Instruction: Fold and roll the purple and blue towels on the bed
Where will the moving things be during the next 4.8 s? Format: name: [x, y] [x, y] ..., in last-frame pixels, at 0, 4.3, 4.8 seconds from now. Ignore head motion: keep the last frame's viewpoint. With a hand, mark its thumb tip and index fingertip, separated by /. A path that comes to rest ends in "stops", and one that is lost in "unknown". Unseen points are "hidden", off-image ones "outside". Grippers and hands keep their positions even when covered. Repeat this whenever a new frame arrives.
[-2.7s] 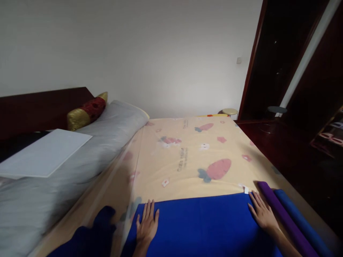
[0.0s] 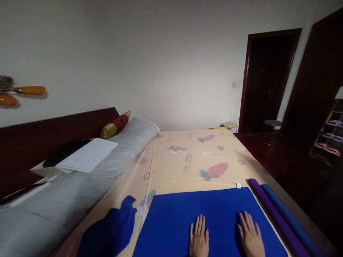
right hand: [238, 228]/[241, 214] [211, 225]/[211, 212] [194, 227]/[194, 212]

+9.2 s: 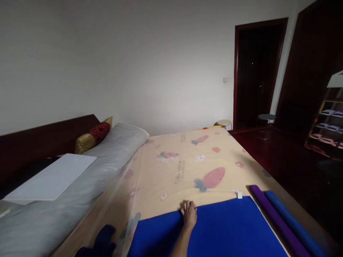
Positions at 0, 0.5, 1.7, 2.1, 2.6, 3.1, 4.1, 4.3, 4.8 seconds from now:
blue towel with white tag: [204, 231] [198, 234] [191, 187] [207, 241] stops
left hand: [194, 210]/[196, 208] [173, 188]/[174, 189] unknown

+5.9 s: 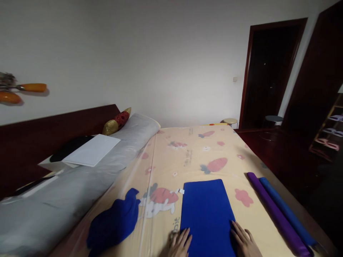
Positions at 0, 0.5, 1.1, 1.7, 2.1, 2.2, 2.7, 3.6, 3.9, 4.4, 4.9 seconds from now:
left hand: [184, 256]/[194, 237] outside/[194, 254] [180, 251]/[181, 252] [180, 249]/[179, 251] [180, 250]/[179, 251] [180, 250]/[179, 251] outside/[189, 253] [178, 256]/[183, 252] outside outside outside/[187, 255]
right hand: [239, 246]/[229, 233] [243, 254]/[236, 249] [246, 243]/[245, 245] [229, 254]/[220, 230] outside/[186, 254] outside/[199, 253] outside/[239, 251] [242, 244]/[244, 248] [247, 252]/[246, 252] [248, 251]/[249, 253] [249, 253]/[239, 245]

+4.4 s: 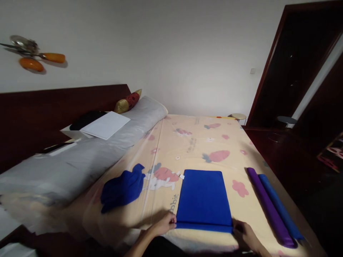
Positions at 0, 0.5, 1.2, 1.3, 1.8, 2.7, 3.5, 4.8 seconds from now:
left hand: [175, 226]/[175, 225] [174, 225]/[181, 224] [180, 230]/[190, 220] [183, 235]/[191, 221] [189, 238]/[198, 223] [176, 230]/[183, 225] [175, 221]/[183, 214] [182, 217]/[185, 214]
right hand: [235, 231]/[235, 233] [235, 233]/[228, 225] [229, 237]/[225, 224] [231, 236]/[224, 222] [211, 246]/[203, 229] [235, 238]/[228, 229] [230, 224]/[224, 220] [221, 221]/[219, 214]

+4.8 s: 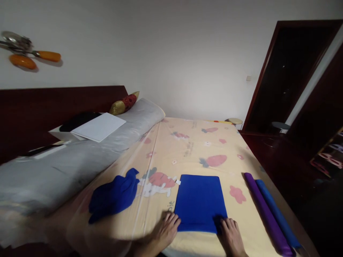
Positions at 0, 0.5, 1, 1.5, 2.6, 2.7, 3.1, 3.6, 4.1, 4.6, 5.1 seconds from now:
left hand: [178, 226]/[182, 223] [180, 237]/[189, 224] [184, 234]/[190, 218] [190, 228]/[196, 215] [180, 227]/[191, 220] [189, 230]/[200, 220] [186, 222]/[195, 212] [177, 219]/[185, 210] [174, 225]/[181, 222] [195, 221]/[200, 209] [198, 216]/[202, 206]
right hand: [220, 230]/[217, 222] [222, 236]/[217, 224] [216, 233]/[215, 217] [210, 228]/[208, 214] [212, 229]/[207, 219] [206, 230]/[200, 219] [216, 226]/[213, 211] [226, 222]/[222, 211] [225, 228]/[221, 225] [205, 220]/[201, 210] [204, 216]/[200, 206]

